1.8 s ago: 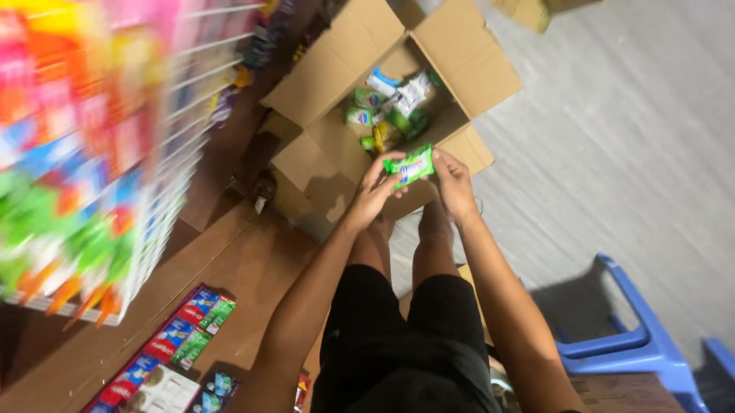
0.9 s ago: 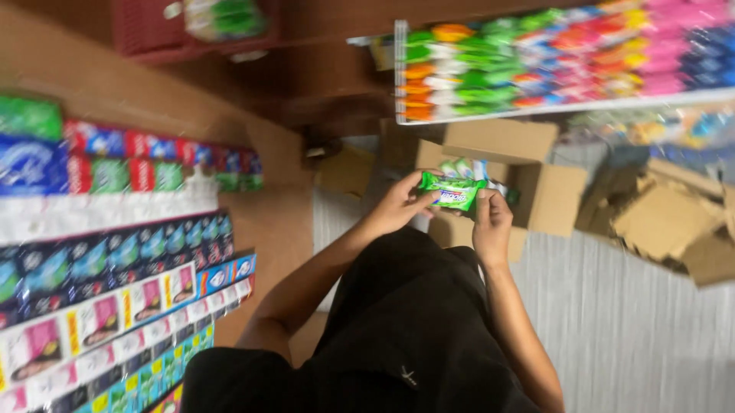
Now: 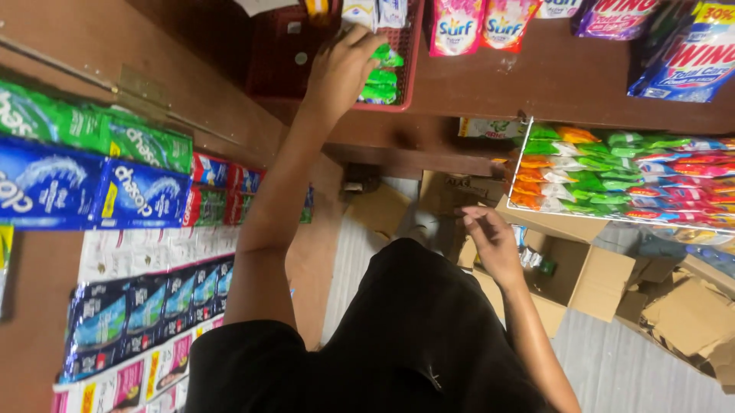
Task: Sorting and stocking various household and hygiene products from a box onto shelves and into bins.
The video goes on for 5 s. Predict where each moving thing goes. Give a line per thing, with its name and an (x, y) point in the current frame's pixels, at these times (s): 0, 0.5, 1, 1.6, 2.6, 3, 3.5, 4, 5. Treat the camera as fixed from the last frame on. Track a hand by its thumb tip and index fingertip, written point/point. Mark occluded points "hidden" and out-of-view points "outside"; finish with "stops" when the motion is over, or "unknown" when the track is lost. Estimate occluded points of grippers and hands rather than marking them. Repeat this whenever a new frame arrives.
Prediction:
green soap packet: (386, 56) (395, 64) (394, 69) (400, 65) (414, 53) stops
white soap packet: hidden hidden hidden hidden hidden hidden hidden (584, 238) (555, 236)
left hand: (379, 61)/(385, 40) (388, 66)/(399, 46) (391, 65)/(403, 60) (398, 72)/(403, 47) (542, 283)/(567, 261) (583, 316)/(602, 297) (588, 297)/(596, 286) (560, 259)/(562, 253) (553, 244)/(562, 230)
right hand: (468, 219)/(465, 210) (460, 219)/(458, 209) (459, 219)/(457, 211) (458, 221)/(456, 211) (561, 297)/(580, 281) (597, 333)/(599, 326) (600, 299)/(598, 294) (557, 266)/(563, 264) (553, 267)/(558, 264)

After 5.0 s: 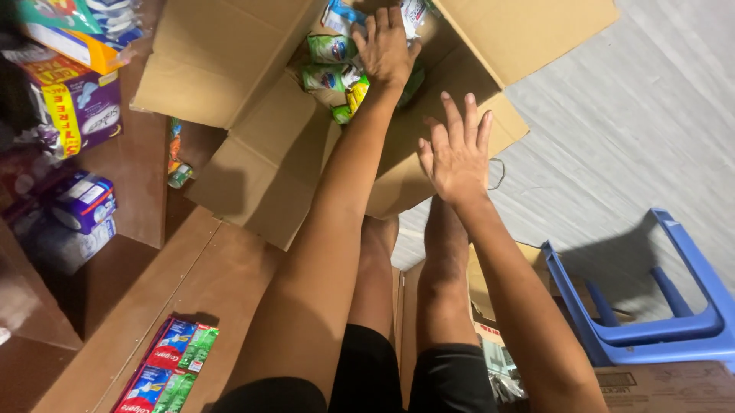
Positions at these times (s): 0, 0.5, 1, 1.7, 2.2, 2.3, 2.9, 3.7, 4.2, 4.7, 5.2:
white soap packet: (404, 23) (397, 85) (406, 372) outside outside outside outside outside outside outside outside
left hand: (416, 42)/(392, 7) (399, 116)/(374, 78) (385, 389)/(329, 337) outside outside outside outside outside outside outside outside
right hand: (422, 143)/(430, 117) (427, 147)/(435, 124) (478, 329)/(427, 296) outside outside outside outside outside outside outside outside

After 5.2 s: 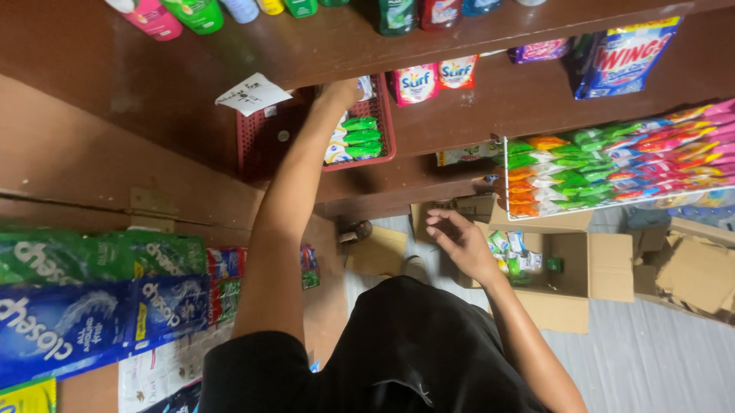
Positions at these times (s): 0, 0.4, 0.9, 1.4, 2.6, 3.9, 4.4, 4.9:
white soap packet: (363, 88) (390, 87) stops
white soap packet: hidden hidden hidden hidden (589, 231) (551, 236) (557, 247) (631, 282)
left hand: (359, 93)/(361, 59) (372, 90)/(366, 62) (485, 241)/(507, 205) (572, 320)/(591, 291) (565, 267)/(566, 256) (543, 240)/(548, 224) (545, 256)/(547, 239) (622, 286)/(617, 261)
right hand: (432, 233)/(431, 213) (444, 236)/(445, 218) (517, 268)/(526, 250) (593, 329)/(598, 312) (566, 270)/(568, 265) (553, 270)/(557, 261) (576, 268)/(579, 264) (646, 286)/(632, 278)

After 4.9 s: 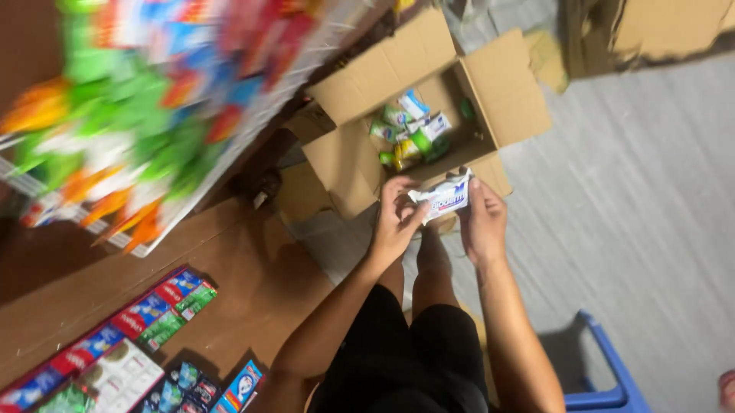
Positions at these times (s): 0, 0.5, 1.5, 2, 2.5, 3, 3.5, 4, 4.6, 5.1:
white soap packet: (442, 197) (349, 291) (126, 337) (79, 344) (75, 351) (50, 348) outside outside outside outside
left hand: (429, 213)/(409, 178) (310, 309)/(327, 293) (110, 383)/(69, 349) outside outside outside outside outside outside outside
right hand: (475, 183)/(457, 179) (366, 272)/(346, 277) (97, 384)/(68, 351) (79, 345)/(85, 331) (37, 357)/(43, 350) (19, 346)/(21, 343) outside (6, 325)/(5, 298) (16, 328)/(18, 300) (39, 326)/(38, 300)

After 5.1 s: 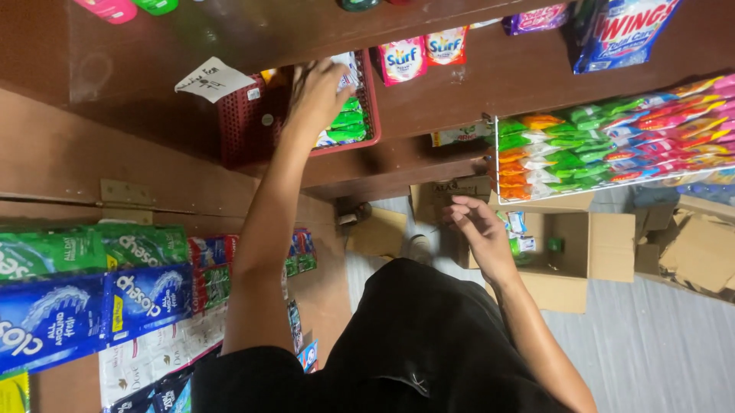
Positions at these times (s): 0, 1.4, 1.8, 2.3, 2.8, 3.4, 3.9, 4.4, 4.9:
white soap packet: (346, 72) (351, 34) stops
white soap packet: hidden (538, 211) (538, 211) (538, 211) (538, 211) (538, 211) (533, 202) (581, 220) (637, 240)
left hand: (350, 88)/(345, 64) (523, 269)/(532, 239) (565, 281)/(571, 256) (554, 258)/(556, 239) (525, 230)/(528, 221) (513, 216)/(529, 212) (513, 209)/(522, 210) (552, 235)/(561, 231) (601, 244)/(595, 225)
right hand: (457, 216)/(455, 199) (537, 280)/(547, 259) (574, 295)/(582, 273) (561, 264)/(568, 245) (527, 237)/(538, 229) (529, 236)/(541, 225) (529, 238)/(541, 226) (576, 233)/(583, 231) (639, 244)/(628, 235)

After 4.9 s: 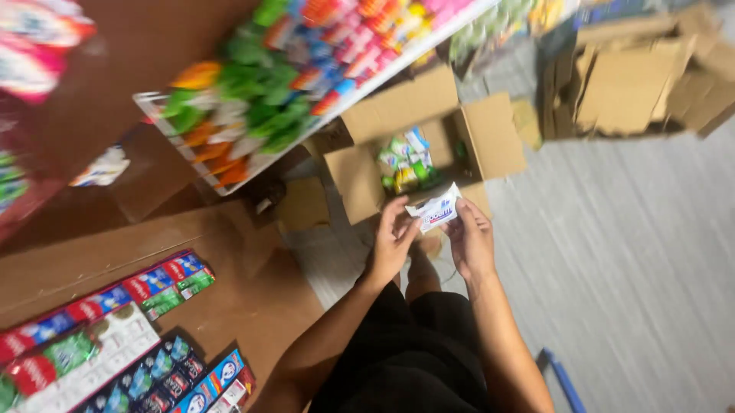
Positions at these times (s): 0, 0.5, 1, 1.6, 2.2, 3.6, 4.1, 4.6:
white soap packet: (436, 210) (310, 267) (62, 309) outside outside hidden hidden hidden
left hand: (418, 224)/(409, 202) (312, 269)/(314, 264) (121, 299)/(83, 262) outside (2, 122)/outside outside (137, 256)/(102, 212) (376, 272)/(365, 231)
right hand: (463, 203)/(451, 196) (344, 235)/(332, 235) (139, 273)/(126, 257) (101, 232)/(95, 210) (96, 240)/(97, 218) (114, 247)/(117, 223) (164, 253)/(162, 229) (396, 262)/(393, 238)

